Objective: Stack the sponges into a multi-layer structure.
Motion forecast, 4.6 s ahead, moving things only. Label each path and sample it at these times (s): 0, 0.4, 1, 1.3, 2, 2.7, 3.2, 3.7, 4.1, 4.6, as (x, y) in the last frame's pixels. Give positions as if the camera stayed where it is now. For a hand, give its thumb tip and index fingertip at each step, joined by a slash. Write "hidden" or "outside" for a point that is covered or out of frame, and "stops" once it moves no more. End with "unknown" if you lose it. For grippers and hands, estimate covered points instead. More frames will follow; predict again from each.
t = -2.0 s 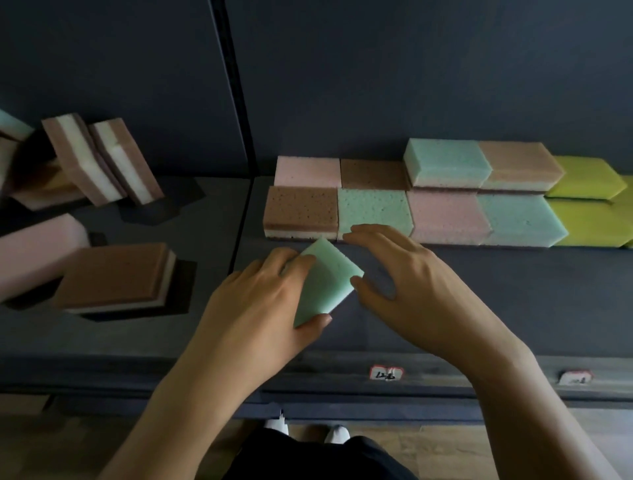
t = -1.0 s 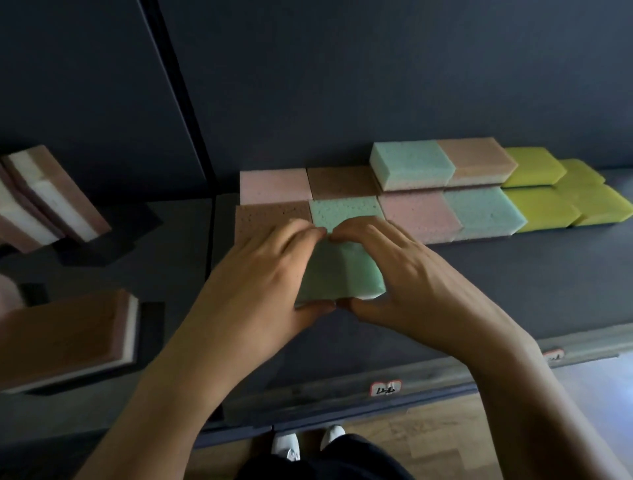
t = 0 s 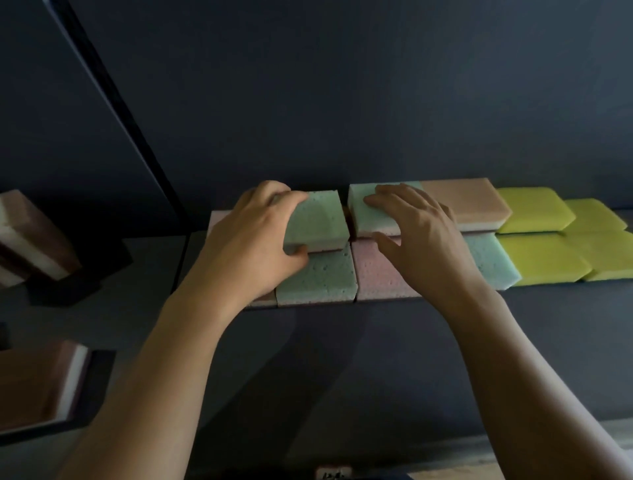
mint green sponge: (309, 220) (313, 216) (315, 207) (315, 208) (313, 214) stops
brown sponge with white layer: (35, 386) (35, 386) (35, 386) (35, 386) (35, 386) (35, 386) (35, 386) (27, 362) (43, 345) (68, 348)
brown sponge with white layer: (38, 234) (38, 234) (38, 234) (38, 234) (38, 234) (38, 234) (38, 234) (38, 234) (42, 235) (84, 256)
left hand: (308, 246)/(309, 188) (322, 240)/(331, 187) (323, 230)/(344, 203) (317, 233)/(337, 207) (309, 232)/(337, 209) (201, 335)/(184, 304) (54, 427)/(0, 351) (22, 408)/outside (29, 383)/outside (45, 394)/(22, 300)
right hand: (377, 238)/(370, 197) (376, 240)/(369, 200) (378, 238)/(370, 200) (379, 237)/(369, 201) (378, 236)/(366, 200) (243, 299)/(226, 265) (74, 350)/(64, 307) (18, 301)/outside (18, 274)/outside (20, 309)/(13, 226)

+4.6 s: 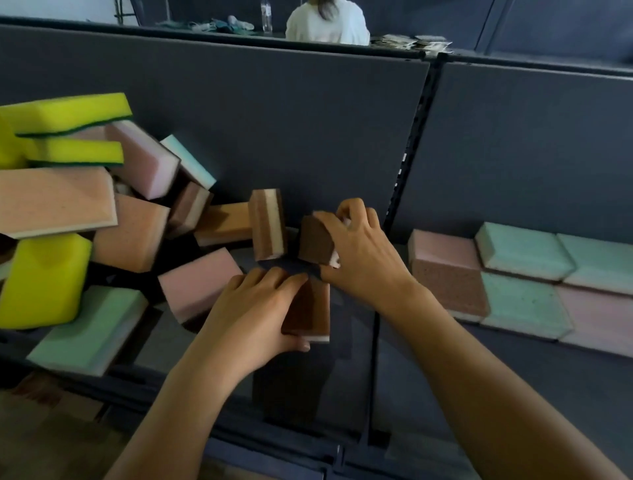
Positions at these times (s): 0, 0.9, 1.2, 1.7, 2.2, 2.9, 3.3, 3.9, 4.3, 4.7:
brown sponge with white layer: (299, 309) (526, 370) (579, 384) (616, 394) (589, 400) stops
brown sponge with white layer: (322, 240) (604, 304) outside outside outside outside outside outside outside (554, 301)
left hand: (316, 337)/(314, 261) (592, 426)/(600, 328) outside outside outside outside outside outside outside (578, 337)/(571, 279)
right hand: (305, 267)/(315, 208) (628, 350)/outside outside outside outside outside outside outside outside (612, 345)/(605, 268)

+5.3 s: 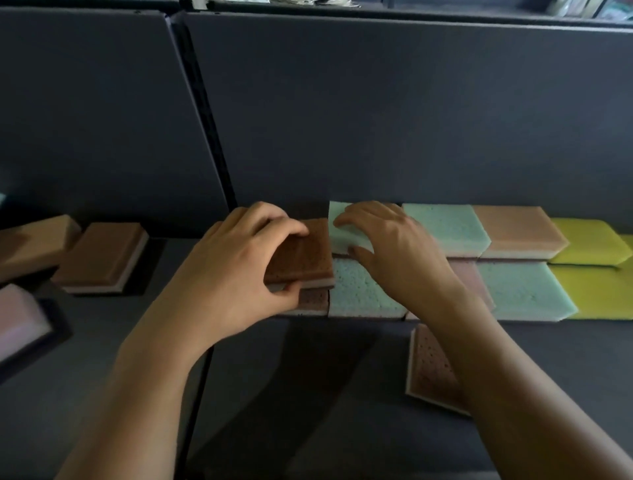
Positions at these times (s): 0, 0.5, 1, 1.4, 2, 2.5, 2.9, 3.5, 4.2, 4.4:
brown sponge with white layer: (438, 370) (438, 370) (438, 370) (438, 370) (438, 370) (438, 370) (438, 370) (443, 363) (477, 364) (487, 367)
brown sponge with white layer: (295, 253) (295, 228) stops
left hand: (303, 289)/(306, 232) (299, 257)/(309, 206) (306, 253)/(322, 211) (299, 236)/(321, 205) (304, 237)/(324, 211) (317, 253)/(329, 210) (447, 351)/(437, 306) (441, 413)/(450, 356) (492, 418)/(475, 333) (502, 420)/(489, 339)
right hand: (349, 253)/(337, 219) (357, 251)/(343, 221) (358, 251)/(344, 222) (358, 250)/(344, 221) (357, 251)/(343, 221) (358, 254)/(346, 221) (466, 311)/(455, 279) (488, 417)/(484, 352) (526, 412)/(515, 356) (533, 428)/(517, 355)

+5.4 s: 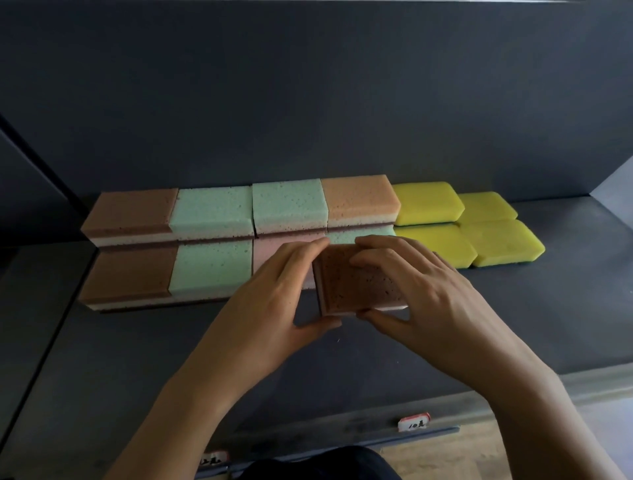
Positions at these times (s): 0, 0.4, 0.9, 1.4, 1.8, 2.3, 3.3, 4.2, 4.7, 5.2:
brown sponge with white layer: (360, 280) (370, 246) (364, 240) (362, 240) (363, 239) (368, 237) stops
brown sponge with white layer: outside outside outside outside outside outside outside outside (167, 285) (294, 286)
pink sponge: outside outside outside outside outside outside outside outside (69, 360) (239, 366)
left hand: (341, 328)/(330, 242) (327, 269)/(318, 216) (302, 251)/(309, 208) (268, 235)/(309, 206) (294, 243)/(311, 208) (165, 328)/(164, 301) outside outside (74, 409)/(72, 331) (250, 418)/(253, 332)
right hand: (360, 315)/(356, 261) (372, 271)/(365, 226) (363, 264)/(355, 221) (358, 276)/(348, 221) (357, 276)/(348, 222) (218, 333)/(206, 282) outside outside (142, 327)/(152, 269) (282, 326)/(293, 269)

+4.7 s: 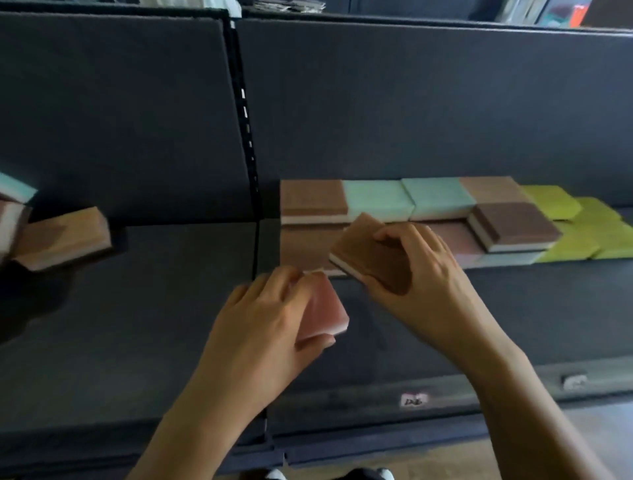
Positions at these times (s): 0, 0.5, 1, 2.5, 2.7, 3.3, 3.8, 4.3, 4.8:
brown sponge with white layer: (372, 253) (476, 258) (500, 260) (466, 240) (453, 232) (453, 227) (444, 230) stops
pink sponge: (315, 307) (457, 320) (486, 321) (454, 323) stops
left hand: (328, 344)/(314, 284) (460, 361)/(452, 293) (509, 354)/(475, 291) (487, 269)/(474, 215) (468, 258)/(463, 205) (479, 249)/(460, 204) (452, 258)/(460, 206) (474, 275)/(461, 227) (471, 358)/(427, 299)
right hand: (369, 283)/(377, 237) (477, 289)/(486, 242) (507, 291)/(509, 242) (508, 270)/(505, 198) (509, 258)/(507, 199) (505, 252)/(497, 207) (504, 254)/(495, 211) (528, 267)/(517, 222) (500, 349)/(472, 297)

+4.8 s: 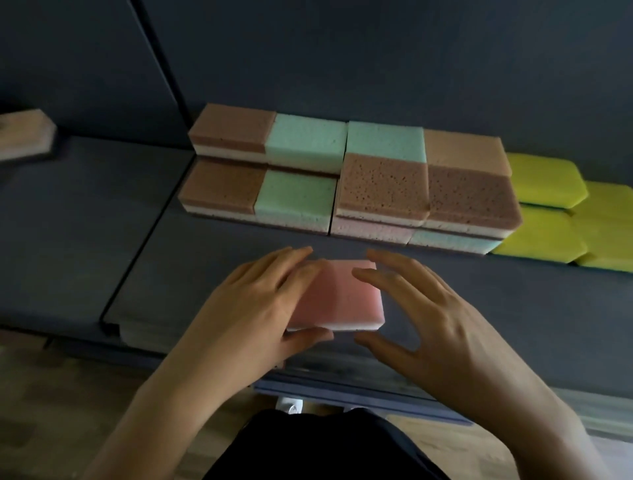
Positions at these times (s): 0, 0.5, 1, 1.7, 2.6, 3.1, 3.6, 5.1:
pink sponge: (334, 295) (309, 287) (285, 241) (301, 181) (307, 181) (289, 184) (289, 184) hidden
left hand: (330, 337)/(317, 265) (295, 327)/(301, 253) (272, 282)/(284, 215) (294, 211)/(306, 160) (299, 211)/(319, 165) (228, 233)/(227, 188) (73, 335)/(57, 306) outside
right hand: (361, 337)/(355, 273) (335, 338)/(341, 248) (311, 285)/(317, 203) (358, 227)/(358, 161) (352, 225)/(351, 164) (284, 239)/(286, 196) (121, 310)/(109, 266) outside

